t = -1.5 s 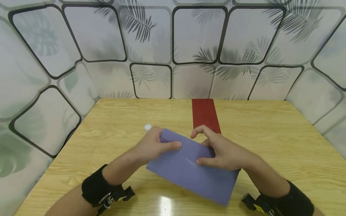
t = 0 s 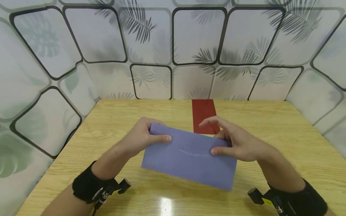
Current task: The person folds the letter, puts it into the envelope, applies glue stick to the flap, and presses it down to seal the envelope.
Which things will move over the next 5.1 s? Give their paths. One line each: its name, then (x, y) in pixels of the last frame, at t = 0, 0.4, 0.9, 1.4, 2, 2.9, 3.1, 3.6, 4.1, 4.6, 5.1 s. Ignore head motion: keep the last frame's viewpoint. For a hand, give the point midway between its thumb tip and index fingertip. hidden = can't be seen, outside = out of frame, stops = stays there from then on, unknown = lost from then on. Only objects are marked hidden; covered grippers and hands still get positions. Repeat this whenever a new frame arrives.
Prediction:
purple envelope: (190, 156) (193, 167) (187, 175) (189, 177) (192, 177) (192, 132) (191, 119) (187, 116) (187, 106) (209, 92) (225, 92)
left hand: (170, 137) (178, 146) (186, 159) (185, 159) (184, 161) (166, 119) (173, 127) (188, 145) (176, 131) (177, 134) (158, 125)
right hand: (205, 139) (199, 150) (195, 158) (196, 161) (198, 162) (213, 132) (211, 125) (204, 126) (202, 140) (216, 121) (229, 115)

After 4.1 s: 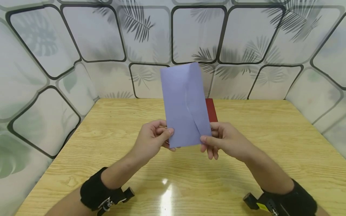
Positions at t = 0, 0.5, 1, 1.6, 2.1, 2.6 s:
purple envelope: (186, 106) (209, 91) (225, 92) (235, 107) (235, 113) hidden
white glue stick: (148, 136) (148, 136) (148, 136) (146, 135) (138, 129) hidden
left hand: (175, 131) (176, 134) (157, 124) (150, 128) (140, 122) unknown
right hand: (201, 139) (216, 121) (228, 114) (242, 122) (246, 124) unknown

